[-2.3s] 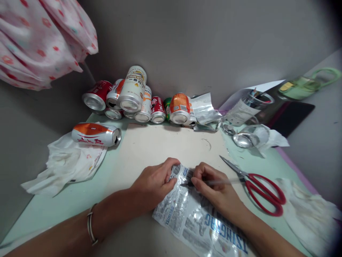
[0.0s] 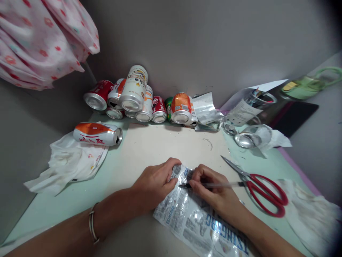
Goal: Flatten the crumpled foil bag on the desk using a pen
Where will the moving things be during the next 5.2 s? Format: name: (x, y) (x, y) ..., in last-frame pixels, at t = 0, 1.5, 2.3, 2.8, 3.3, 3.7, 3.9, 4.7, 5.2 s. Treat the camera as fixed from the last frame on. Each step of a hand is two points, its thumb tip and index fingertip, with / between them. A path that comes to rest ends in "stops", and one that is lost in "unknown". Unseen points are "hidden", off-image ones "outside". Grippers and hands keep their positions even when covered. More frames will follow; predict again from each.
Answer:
clear pen with black grip: (212, 185) (212, 184) (214, 183) (211, 185) (212, 184) (213, 184) (213, 185) (221, 172) (240, 171)
right hand: (189, 179)/(200, 188) (190, 178)/(200, 186) (191, 177)/(201, 186) (188, 180)/(198, 188) (191, 178)/(201, 187) (191, 178)/(203, 187) (191, 177)/(203, 187) (201, 166)/(211, 175) (221, 163)/(228, 172)

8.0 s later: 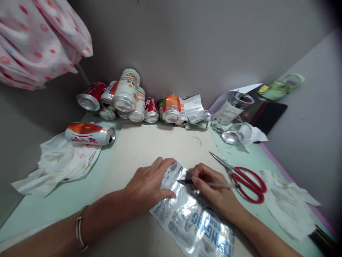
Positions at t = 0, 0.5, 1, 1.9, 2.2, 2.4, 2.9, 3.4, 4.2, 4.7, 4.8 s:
silver foil sheet with blue print: (191, 210) (190, 210) (191, 210) (191, 209) (190, 209) (189, 208) (190, 209) (192, 207) (179, 189) (181, 188) (181, 191)
clear pen with black grip: (208, 184) (207, 185) (208, 184) (208, 184) (208, 183) (208, 181) (205, 183) (224, 169) (210, 167) (209, 168) (210, 170)
left hand: (170, 192)/(175, 165) (171, 193)/(174, 165) (172, 194)/(175, 166) (171, 194)/(175, 165) (172, 196)/(175, 165) (172, 195)/(175, 165) (172, 196)/(175, 165) (172, 196)/(174, 163) (173, 174)/(173, 157) stops
right hand: (191, 175)/(197, 185) (190, 176)/(196, 185) (191, 175)/(198, 184) (191, 174)/(197, 183) (191, 174)/(197, 185) (191, 173)/(194, 182) (189, 176)/(188, 180) (209, 162)/(206, 165) (198, 169)/(194, 165) (195, 170)/(191, 166) (194, 170)/(192, 167)

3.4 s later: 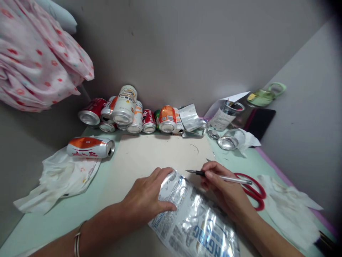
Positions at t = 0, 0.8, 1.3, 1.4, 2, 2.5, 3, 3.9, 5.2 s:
silver foil sheet with blue print: (192, 218) (178, 199) (180, 198) (180, 202) (182, 209) (182, 212) (188, 217) (190, 222) (184, 174)
clear pen with black grip: (219, 177) (208, 175) (206, 176) (207, 178) (208, 182) (209, 183) (209, 181) (202, 178) (240, 170)
left hand: (171, 207)/(172, 172) (172, 184)/(171, 167) (170, 185)/(170, 167) (169, 184)/(170, 167) (169, 183)/(169, 168) (169, 184)/(169, 168) (172, 186)/(168, 168) (174, 183)/(170, 165) (161, 166)/(162, 160)
right hand: (204, 171)/(203, 173) (196, 177)/(192, 173) (192, 178)/(190, 174) (192, 179)/(190, 176) (193, 178)/(192, 181) (193, 177)/(192, 182) (194, 178)/(192, 181) (186, 186)/(187, 166) (224, 157)/(215, 156)

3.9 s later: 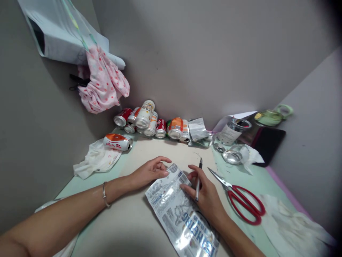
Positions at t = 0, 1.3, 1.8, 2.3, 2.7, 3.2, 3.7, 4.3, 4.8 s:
silver foil sheet with blue print: (182, 211) (180, 168) (179, 197) (177, 198) (178, 200) stops
clear pen with black grip: (199, 180) (230, 175) (241, 177) (223, 212) (221, 236) (203, 246) (203, 244) (208, 246) (210, 246)
left hand: (172, 174)/(172, 164) (162, 155)/(164, 153) (167, 236)/(169, 224) (183, 243)/(189, 196) (181, 246)/(189, 193) stops
right hand: (183, 183)/(187, 168) (215, 162)/(212, 163) (225, 163)/(222, 163) (228, 205)/(201, 213) (196, 218)/(198, 227) (183, 229)/(182, 237) (183, 226)/(183, 235) (187, 226)/(186, 234) (189, 226)/(188, 233)

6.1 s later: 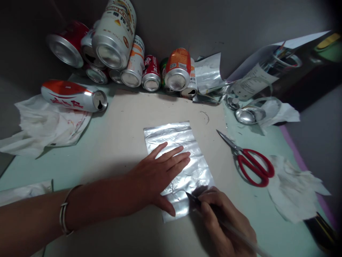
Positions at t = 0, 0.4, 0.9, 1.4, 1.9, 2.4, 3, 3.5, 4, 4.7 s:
clear pen with black grip: (229, 226) (230, 227) (232, 228) (232, 229) (237, 231) (233, 233) (233, 232) (233, 233) (235, 230) (248, 226)
right hand: (202, 201)/(201, 210) (203, 201)/(202, 210) (203, 202)/(203, 211) (203, 203)/(202, 213) (205, 202)/(203, 211) (204, 203)/(202, 215) (199, 202)/(199, 213) (202, 203)/(202, 214) (201, 201)/(201, 214) (215, 201)/(208, 207)

